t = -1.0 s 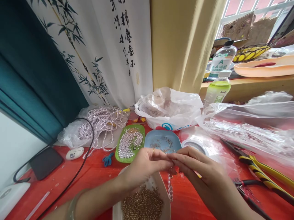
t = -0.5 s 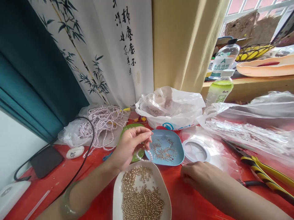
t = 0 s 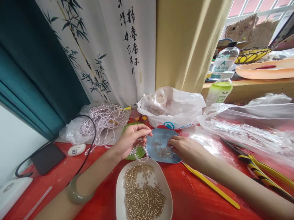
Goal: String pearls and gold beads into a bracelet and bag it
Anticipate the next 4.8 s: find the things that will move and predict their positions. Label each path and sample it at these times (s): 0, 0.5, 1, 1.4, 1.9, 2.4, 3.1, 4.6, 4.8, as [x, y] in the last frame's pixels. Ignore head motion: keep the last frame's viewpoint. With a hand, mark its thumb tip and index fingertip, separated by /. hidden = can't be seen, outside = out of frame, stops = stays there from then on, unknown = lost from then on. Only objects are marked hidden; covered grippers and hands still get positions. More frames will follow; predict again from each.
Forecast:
pearl and gold bead bracelet: [140, 153] [138, 163] [142, 170] [142, 169] [141, 169] [142, 177] [141, 177] [139, 180] [140, 169]
left hand: [151, 131]/[150, 132] [154, 140]/[154, 141] [142, 156]/[145, 157] [138, 145]/[141, 143] [148, 143]/[148, 142] [160, 160]/[157, 158] [160, 162]/[157, 159] [159, 163]/[165, 163] [145, 149]/[150, 150]

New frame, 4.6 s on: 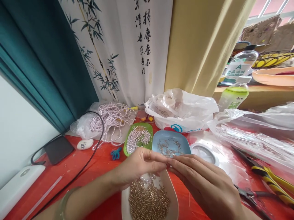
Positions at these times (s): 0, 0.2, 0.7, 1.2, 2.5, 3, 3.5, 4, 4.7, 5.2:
pearl and gold bead bracelet: [147, 180] [147, 169] [146, 171] [146, 171] [147, 171] [154, 174] [154, 173] [152, 174] [149, 176] [152, 177]
left hand: [168, 165]/[173, 166] [153, 150]/[157, 152] [151, 155]/[151, 153] [145, 151]/[150, 153] [148, 159]/[153, 160] [159, 157]/[158, 158] [160, 162]/[160, 161] [159, 160]/[161, 161] [162, 156]/[161, 158] [161, 158]/[165, 161]
right hand: [179, 171]/[168, 166] [180, 160]/[171, 162] [172, 159]/[166, 163] [171, 160]/[165, 163] [166, 161]/[166, 165] [165, 171]/[164, 176] [164, 173]/[164, 178] [164, 172]/[162, 175] [164, 171]/[165, 177] [164, 169]/[163, 173]

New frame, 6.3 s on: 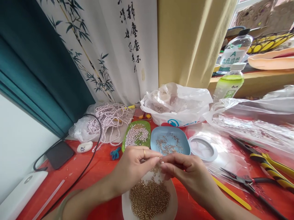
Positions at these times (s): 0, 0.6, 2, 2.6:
left hand: [159, 158]/[166, 160] [159, 158]/[162, 168] [162, 162]/[170, 158] [165, 175]/[175, 170]
right hand: [161, 164]/[158, 169] [160, 165]/[159, 172] [165, 162]/[165, 168] [164, 176]/[168, 183]

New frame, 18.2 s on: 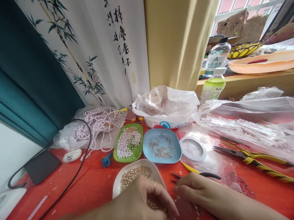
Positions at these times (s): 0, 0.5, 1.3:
pearl and gold bead bracelet: [188, 209] [183, 207] [174, 201]
left hand: [165, 217]/[180, 218] [168, 199]/[168, 197] [160, 188]/[161, 188]
right hand: [177, 185]/[183, 210] [179, 182]/[183, 197] [171, 147]/[168, 153]

